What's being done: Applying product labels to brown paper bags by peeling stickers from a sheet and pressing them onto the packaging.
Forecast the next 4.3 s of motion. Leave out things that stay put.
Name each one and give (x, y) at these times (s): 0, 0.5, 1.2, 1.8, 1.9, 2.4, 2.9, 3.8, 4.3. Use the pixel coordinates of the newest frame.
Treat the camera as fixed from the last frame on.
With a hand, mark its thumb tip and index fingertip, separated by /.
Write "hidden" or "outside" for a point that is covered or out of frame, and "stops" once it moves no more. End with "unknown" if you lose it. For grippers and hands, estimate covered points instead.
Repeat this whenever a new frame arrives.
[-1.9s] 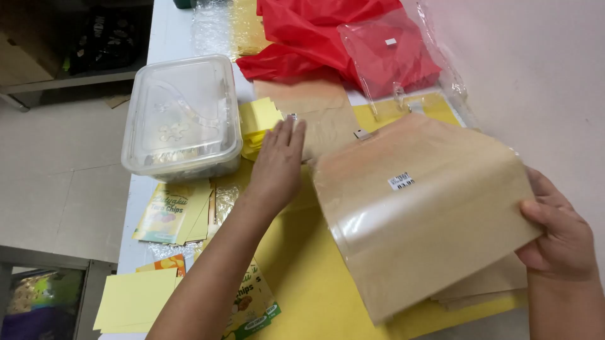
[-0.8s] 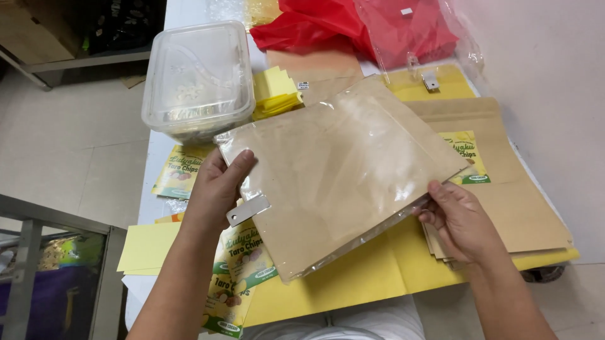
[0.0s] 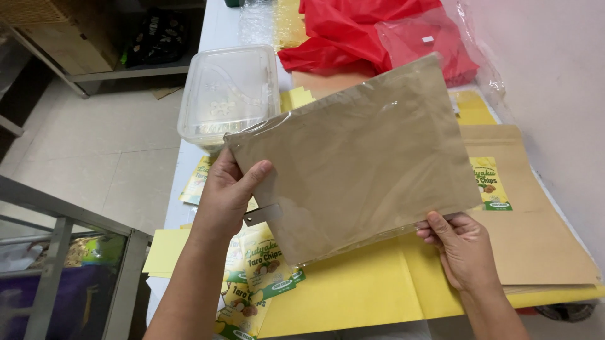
plastic-wrapped pack of brown paper bags: (354, 165) (369, 200) (363, 217) (362, 215) (360, 214) (358, 215) (354, 224) (361, 222) (362, 217)
left hand: (265, 163)/(263, 139) (270, 183)/(273, 158) (255, 222)/(261, 222) (292, 258)/(297, 264) (286, 255)/(293, 258) (281, 241)/(288, 247) (284, 249)/(281, 256) (293, 255)/(290, 265) (284, 253)/(280, 265)
right hand: (431, 215)/(431, 221) (437, 212)/(442, 178) (406, 231)/(415, 192) (320, 287)/(320, 243) (331, 277)/(314, 245) (331, 276)/(316, 249) (312, 283)/(297, 271) (313, 281)/(321, 270) (315, 273)/(320, 273)

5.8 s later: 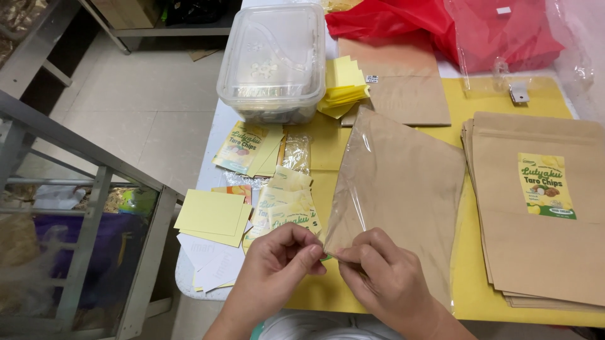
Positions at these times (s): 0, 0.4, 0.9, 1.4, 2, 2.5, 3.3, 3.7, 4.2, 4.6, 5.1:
plastic-wrapped pack of brown paper bags: (397, 198) (398, 198) (397, 209) (395, 209) (394, 212) (387, 216) stops
left hand: (321, 249)/(317, 252) (314, 242)/(313, 254) (341, 218)/(334, 197) (330, 187)/(325, 191) (361, 171)/(332, 176) (343, 168)/(339, 163) (363, 145)/(350, 138) (351, 133)/(350, 131) (338, 122)/(336, 128) (333, 151)/(338, 135) (328, 152)/(326, 142)
right hand: (343, 252)/(344, 252) (347, 250)/(343, 249) (337, 262)/(330, 267) (327, 263)/(341, 276) (326, 262)/(326, 270) (360, 171)/(372, 144) (355, 180)/(376, 148) (356, 183)/(374, 149) (354, 177)/(376, 149) stops

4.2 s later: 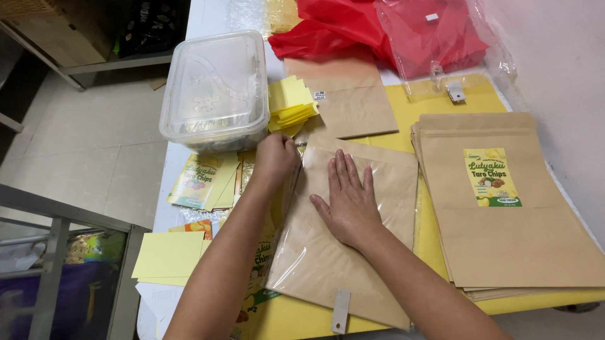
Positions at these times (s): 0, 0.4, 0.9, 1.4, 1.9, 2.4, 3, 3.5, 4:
left hand: (293, 141)/(292, 145) (288, 171)/(291, 154) (285, 172)/(282, 162) (284, 168)/(276, 161) (288, 183)/(280, 173) (270, 241)/(268, 216) (263, 236)/(261, 220) (265, 297)/(268, 274) (270, 298)/(270, 271)
right hand: (311, 194)/(330, 163) (310, 195)/(331, 163) (311, 193)/(331, 162) (306, 204)/(303, 176) (286, 231)/(289, 203) (277, 270)/(280, 240) (278, 290)/(278, 256) (283, 328)/(288, 287) (317, 184)/(315, 167)

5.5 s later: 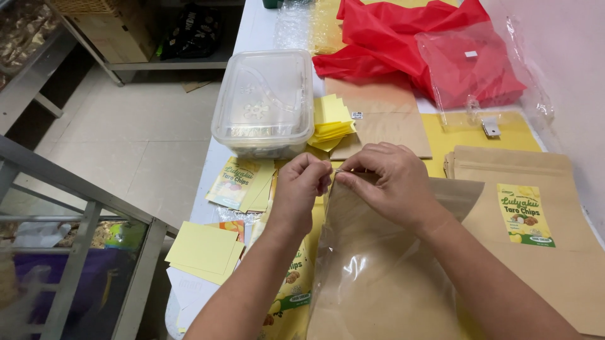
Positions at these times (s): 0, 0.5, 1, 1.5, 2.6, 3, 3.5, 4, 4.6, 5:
thin clear plastic strip: hidden hidden hidden hidden (336, 198) (330, 201) hidden hidden (310, 170) (446, 161)
left hand: (329, 164)/(327, 174) (332, 176)/(332, 185) (331, 186)/(325, 192) (330, 174)/(346, 171) (314, 207)/(317, 213) (316, 201)/(316, 206) outside/(134, 331) outside/(159, 324) (320, 194)/(314, 184) (369, 139)/(360, 131)
right hand: (337, 176)/(341, 173) (340, 183)/(346, 186) (341, 191)/(347, 200) (348, 185)/(343, 187) (364, 158)/(363, 159) (357, 158)/(360, 161) (358, 159)/(364, 161) (304, 201)/(304, 176) (387, 209)/(379, 204) (432, 156)/(401, 171)

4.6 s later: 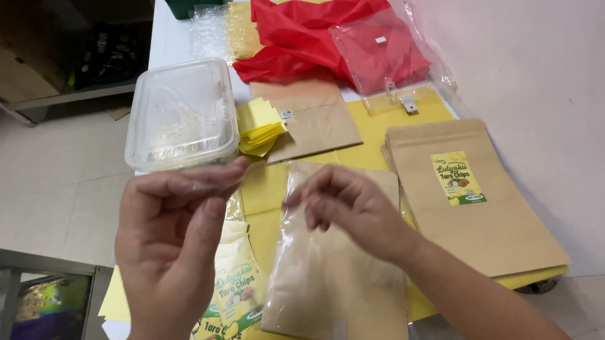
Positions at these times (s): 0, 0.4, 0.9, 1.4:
thin clear plastic strip: (203, 181) (353, 142) (346, 140) (368, 147)
left hand: (222, 203)/(209, 195) (265, 137)/(252, 131) (276, 133)/(270, 128) (284, 133)/(275, 126)
right hand: (308, 201)/(302, 197) (348, 140)/(324, 160) (342, 150)/(330, 152) (360, 147)/(355, 158)

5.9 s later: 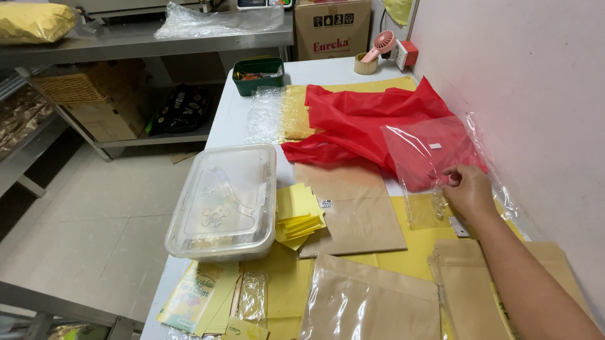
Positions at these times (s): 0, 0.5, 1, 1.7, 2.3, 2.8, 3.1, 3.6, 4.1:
plastic-wrapped pack of brown paper bags: (373, 307) (373, 307) (368, 307) outside (365, 339) (346, 328) (334, 326) (332, 329) (326, 313)
right hand: (443, 191)/(443, 176) (445, 192)/(451, 183) (446, 193)/(449, 185) outside outside outside outside outside (415, 294)/(432, 249)

